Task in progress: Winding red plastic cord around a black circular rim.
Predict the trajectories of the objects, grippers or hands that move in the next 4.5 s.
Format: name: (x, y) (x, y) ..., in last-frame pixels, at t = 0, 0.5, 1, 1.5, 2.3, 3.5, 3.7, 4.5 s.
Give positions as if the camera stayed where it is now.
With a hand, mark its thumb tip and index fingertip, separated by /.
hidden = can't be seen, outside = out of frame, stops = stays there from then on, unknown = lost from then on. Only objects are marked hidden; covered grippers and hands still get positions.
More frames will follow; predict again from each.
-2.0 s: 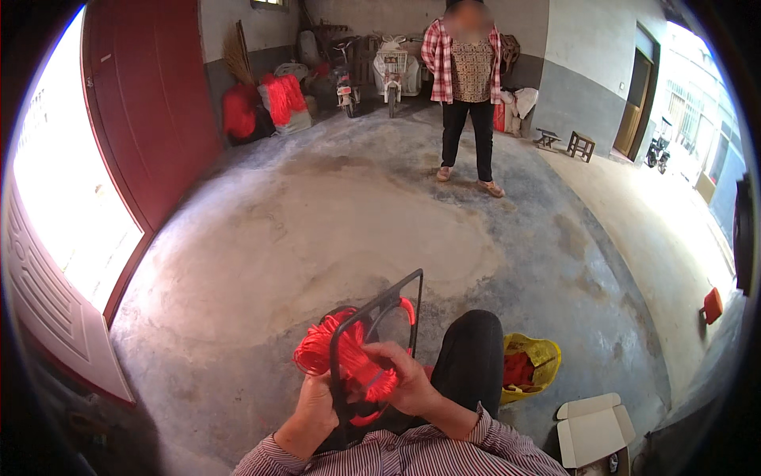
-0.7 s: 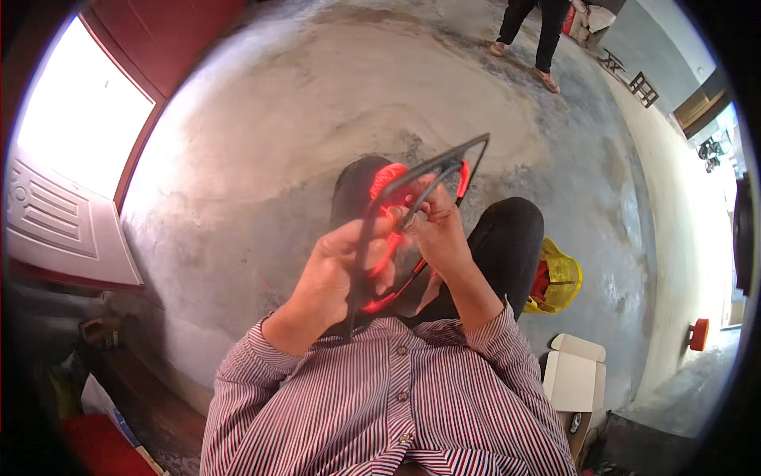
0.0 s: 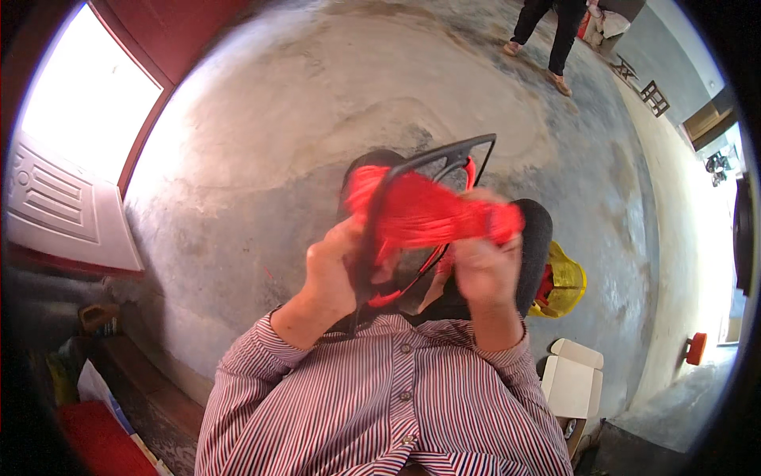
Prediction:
black frame with circular rim: (414, 226) (410, 225) (450, 244) (421, 226) (397, 219) (430, 230) (431, 229) (436, 228)
bundle of red plastic cord: (430, 214) (413, 256) (401, 227) (431, 207) (428, 269) (401, 192) (407, 190) (412, 192)
left hand: (353, 219)/(390, 220) (359, 211)/(394, 229) (371, 212)/(416, 230) (364, 221)/(392, 218) (346, 210)/(376, 223) (393, 190)/(401, 202) (398, 191)/(407, 202) (407, 178)/(416, 190)
right hand: (459, 244)/(473, 194) (415, 244)/(428, 221) (432, 242)/(420, 196) (453, 235)/(471, 191) (426, 260)/(437, 241) (400, 286)/(397, 273) (397, 280)/(392, 267) (390, 282)/(389, 269)

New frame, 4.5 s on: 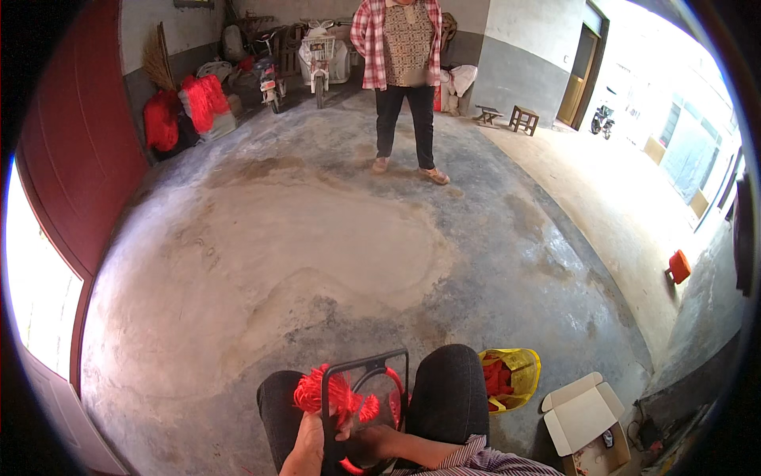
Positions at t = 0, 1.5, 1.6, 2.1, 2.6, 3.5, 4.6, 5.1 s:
black frame with circular rim: (367, 416) (365, 416) (363, 418) (346, 425) (295, 454) (333, 454) (386, 458) (353, 454)
bundle of red plastic cord: (333, 396) (329, 397) (327, 396) (305, 421) (431, 424) (349, 446) (327, 467) (321, 465)
left hand: (322, 387)/(335, 392) (319, 390)/(336, 395) (320, 395)/(336, 400) (297, 428)/(312, 428) (239, 448)/(267, 446) (276, 459)/(307, 465) (287, 463)/(339, 467) (292, 463)/(314, 455)
right hand: (357, 454)/(351, 443) (361, 441)/(352, 428) (355, 424)/(350, 403) (331, 439)/(332, 406) (456, 400)/(421, 391) (333, 449)/(343, 420) (347, 465)/(328, 448) (357, 475)/(346, 440)

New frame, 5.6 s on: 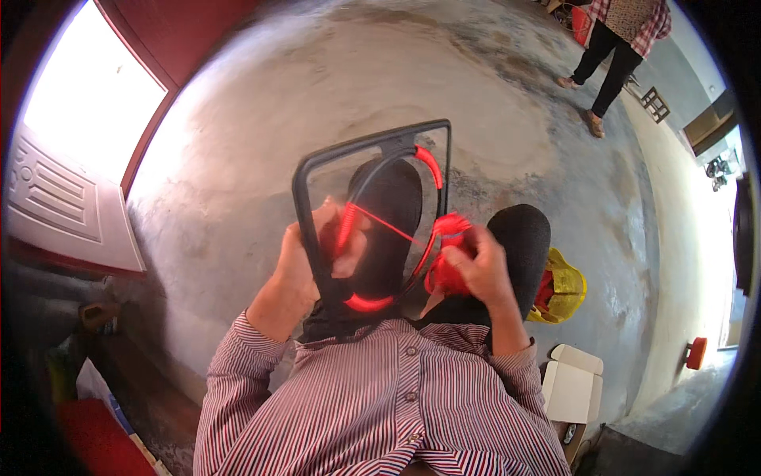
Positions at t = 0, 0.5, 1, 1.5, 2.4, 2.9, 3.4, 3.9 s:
black frame with circular rim: (386, 226) (440, 245) (423, 234) (402, 225) (408, 221) (395, 222) (458, 238) (401, 219)
bundle of red plastic cord: (449, 252) (403, 226) (405, 210) (409, 263) (376, 204) (462, 238) (399, 207) (369, 205)
left hand: (323, 198)/(364, 217) (375, 215)/(426, 244) (372, 222)/(398, 220) (358, 213)/(384, 223) (377, 225)/(392, 218) (349, 211)/(363, 205) (412, 258)/(427, 247) (362, 227)/(371, 217)
right hand: (448, 248)/(459, 231) (445, 227)/(427, 195) (461, 233)/(471, 183) (425, 246)/(437, 222) (418, 264)/(421, 214) (495, 234)/(500, 209) (430, 194)/(412, 187) (415, 260)/(413, 210)

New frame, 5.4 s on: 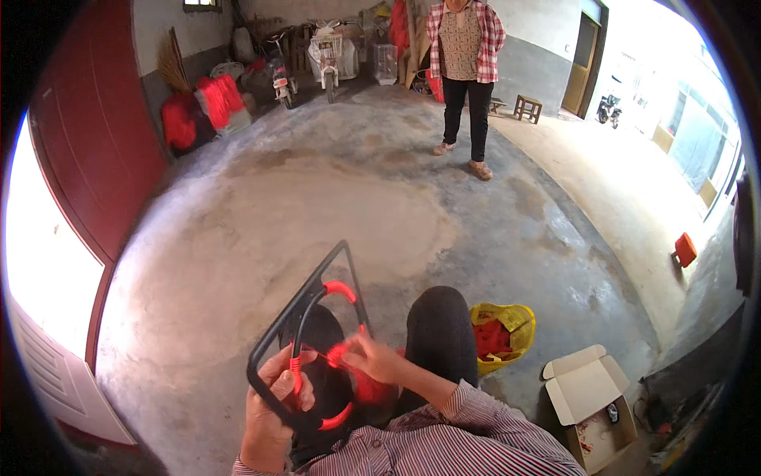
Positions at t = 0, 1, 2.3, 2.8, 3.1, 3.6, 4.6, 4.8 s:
black frame with circular rim: (321, 353) (324, 352) (378, 373) (329, 354) (312, 358) (299, 361) (324, 350) (334, 349)
bundle of red plastic cord: (363, 371) (315, 346) (327, 382) (300, 355) (385, 308) (371, 369) (281, 356) (286, 347)
left hand: (287, 370)/(298, 351) (286, 370)/(300, 352) (293, 363)/(345, 364) (300, 370)/(303, 355) (264, 367)/(287, 349) (260, 356)/(293, 369) (269, 353)/(299, 340) (263, 356)/(290, 340)
right hand: (342, 356)/(348, 348) (359, 349)/(354, 325) (343, 365)/(308, 368) (333, 381)/(322, 343) (424, 277)/(386, 276) (365, 360)/(365, 351) (321, 365)/(321, 335) (301, 381)/(296, 346)

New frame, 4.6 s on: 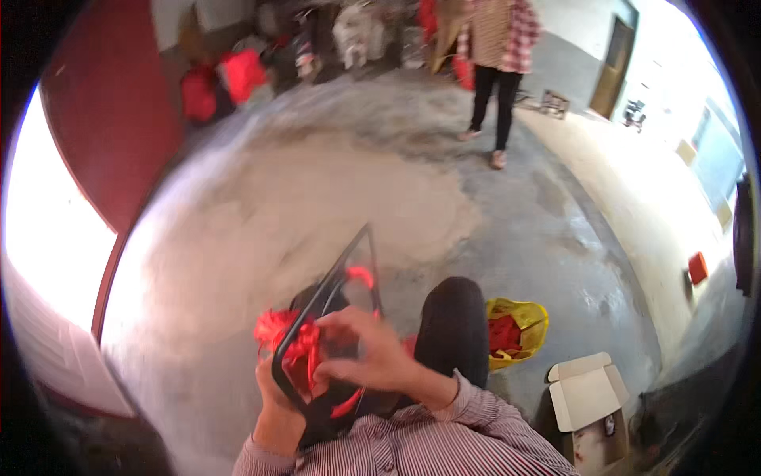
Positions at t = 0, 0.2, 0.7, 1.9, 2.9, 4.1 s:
black frame with circular rim: (335, 336) (345, 334) (329, 336) (386, 350) (326, 338) (343, 338)
bundle of red plastic cord: (289, 339) (295, 330) (432, 297) (327, 366) (374, 367) (370, 308)
left hand: (276, 335)/(310, 323) (270, 337)/(300, 322) (264, 332)/(300, 338) (295, 362)/(324, 341) (279, 334)/(308, 336) (284, 351)/(311, 329)
right hand: (331, 352)/(333, 320) (309, 367)/(306, 332) (462, 257)/(427, 271) (330, 345)/(309, 334) (372, 351)/(378, 329) (404, 296)/(393, 280)

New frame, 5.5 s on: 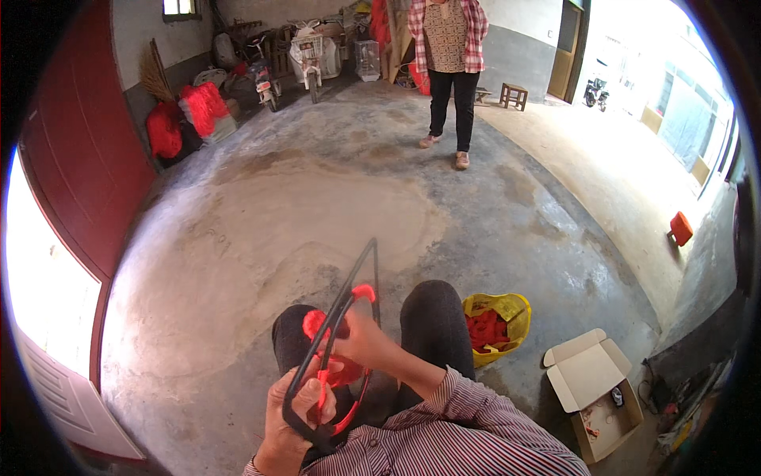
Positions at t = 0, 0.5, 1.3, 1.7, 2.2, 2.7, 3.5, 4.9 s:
black frame with circular rim: (340, 355) (335, 359) (318, 352) (318, 351) (313, 350) (314, 355) (312, 360) (306, 354)
bundle of red plastic cord: (333, 347) (298, 368) (283, 368) (272, 362) (275, 359) (364, 322) (354, 367) (327, 363)
left hand: (310, 379)/(333, 369) (285, 377)/(308, 361) (282, 369)/(278, 354) (286, 369)/(279, 352) (286, 372)/(275, 341) (270, 366)/(288, 355) (272, 359)/(302, 369) (274, 368)/(284, 354)
right hand: (321, 341)/(329, 322) (336, 315)/(323, 318) (492, 426)/(270, 384) (374, 444)/(295, 379) (314, 390)/(310, 350) (393, 300)/(378, 278) (338, 349)/(337, 339) (310, 372)/(307, 350)

